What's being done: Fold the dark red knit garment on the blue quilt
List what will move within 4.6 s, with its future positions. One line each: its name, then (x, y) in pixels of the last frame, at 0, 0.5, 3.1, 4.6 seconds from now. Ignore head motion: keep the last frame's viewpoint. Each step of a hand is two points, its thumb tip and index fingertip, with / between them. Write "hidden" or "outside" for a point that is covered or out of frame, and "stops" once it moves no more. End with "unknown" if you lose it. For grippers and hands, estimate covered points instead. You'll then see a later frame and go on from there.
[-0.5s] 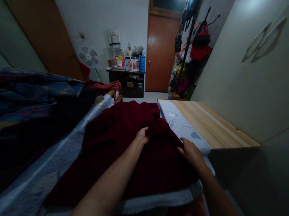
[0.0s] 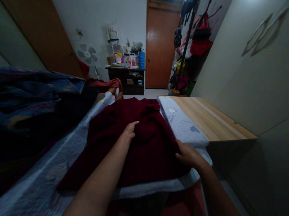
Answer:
dark red knit garment: (130, 138) (128, 140) (126, 135) (124, 135)
right hand: (178, 154)/(175, 146) (168, 156)/(163, 150) (153, 154)/(152, 143) (152, 160)/(151, 150)

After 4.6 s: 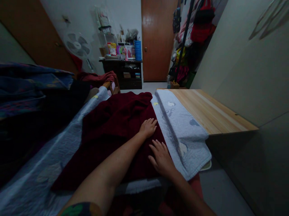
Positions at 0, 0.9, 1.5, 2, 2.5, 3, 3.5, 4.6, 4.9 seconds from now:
dark red knit garment: (121, 132) (119, 136) (119, 137) (120, 137) (121, 135) (121, 132) (120, 128) (118, 125) (118, 125)
left hand: (156, 127)/(158, 121) (151, 158)/(153, 146) (153, 166)/(152, 161) (152, 159)/(152, 157) (148, 129)/(150, 127) (139, 119)/(142, 117) (127, 116)/(123, 111) (129, 117)/(127, 114) (122, 109)/(121, 107)
right hand: (150, 157)/(149, 146) (159, 160)/(155, 153) (161, 158)/(159, 161) (152, 139)/(152, 130) (154, 133)/(153, 135) (148, 118)/(147, 114) (148, 117)/(145, 116) (143, 106)/(145, 103) (144, 105)/(146, 102)

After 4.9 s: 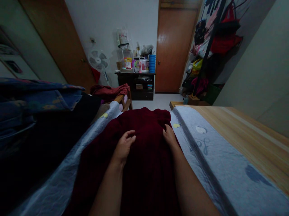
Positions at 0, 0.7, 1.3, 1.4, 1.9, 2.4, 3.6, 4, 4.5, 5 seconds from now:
dark red knit garment: (129, 160) (128, 160) (128, 160) (129, 160) (128, 159) (129, 158) (127, 155) stops
left hand: (137, 138)/(135, 133) (143, 142)/(140, 136) (142, 151)/(144, 145) (141, 148)/(142, 136) (143, 145)/(148, 139) (144, 144)/(145, 135) (147, 132)/(153, 125) (150, 128)/(152, 125) (152, 129)/(150, 124) (152, 129)/(150, 124)
right hand: (162, 128)/(164, 124) (159, 128)/(163, 122) (161, 127)/(162, 119) (159, 128)/(159, 122) (158, 129)/(156, 126) (157, 130)/(157, 126) (159, 127)/(159, 126) (162, 123)/(161, 122) (156, 124)/(157, 118) (170, 121)/(171, 119)

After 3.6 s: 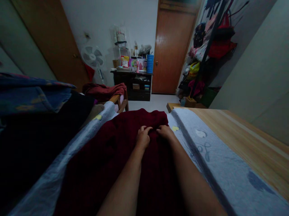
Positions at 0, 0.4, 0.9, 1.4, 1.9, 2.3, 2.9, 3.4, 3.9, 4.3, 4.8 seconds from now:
left hand: (145, 136)/(152, 128) (149, 132)/(151, 128) (151, 132)/(148, 127) (151, 132)/(148, 127) (151, 132)/(147, 126) (152, 133)/(148, 127) (153, 134)/(150, 127) (156, 146)/(153, 138) (141, 137)/(149, 129) (139, 140)/(143, 135) (142, 142)/(141, 139)
right hand: (158, 130)/(158, 129) (161, 127)/(160, 125) (154, 127)/(156, 121) (169, 124)/(170, 122) (166, 123)/(168, 124) (168, 123)/(170, 120) (156, 124)/(157, 119) (156, 124)/(158, 119) (156, 123)/(158, 118) (156, 123)/(157, 119) (157, 124)/(158, 121)

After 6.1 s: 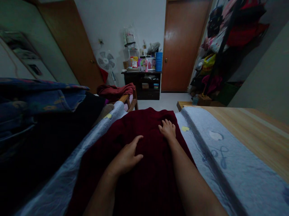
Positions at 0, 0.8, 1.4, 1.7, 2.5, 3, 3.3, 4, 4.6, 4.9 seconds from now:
left hand: (141, 156)/(144, 137) (141, 158)/(152, 145) (135, 145)/(143, 135) (141, 146)/(146, 137) (131, 136)/(133, 137) (125, 149)/(131, 144) (120, 146)/(127, 146) (118, 147)/(122, 146) (142, 155)/(144, 140) (147, 153)/(151, 146)
right hand: (160, 126)/(163, 121) (156, 126)/(162, 121) (160, 128)/(154, 121) (159, 128)/(154, 119) (161, 126)/(159, 123) stops

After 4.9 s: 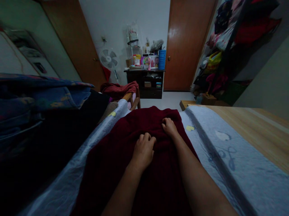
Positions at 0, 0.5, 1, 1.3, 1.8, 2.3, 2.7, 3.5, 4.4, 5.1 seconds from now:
left hand: (152, 151)/(156, 145) (159, 149)/(160, 142) (159, 153)/(164, 151) (160, 149)/(163, 142) (161, 151)/(165, 147) (162, 146)/(161, 144) (161, 149)/(163, 149) (163, 149)/(165, 146) (169, 159)/(170, 154) (169, 159)/(170, 153)
right hand: (163, 124)/(162, 122) (163, 124)/(162, 122) (163, 124)/(162, 122) (162, 122)/(162, 122) (167, 115)/(163, 120) (167, 115)/(162, 120) (164, 126)/(160, 121) stops

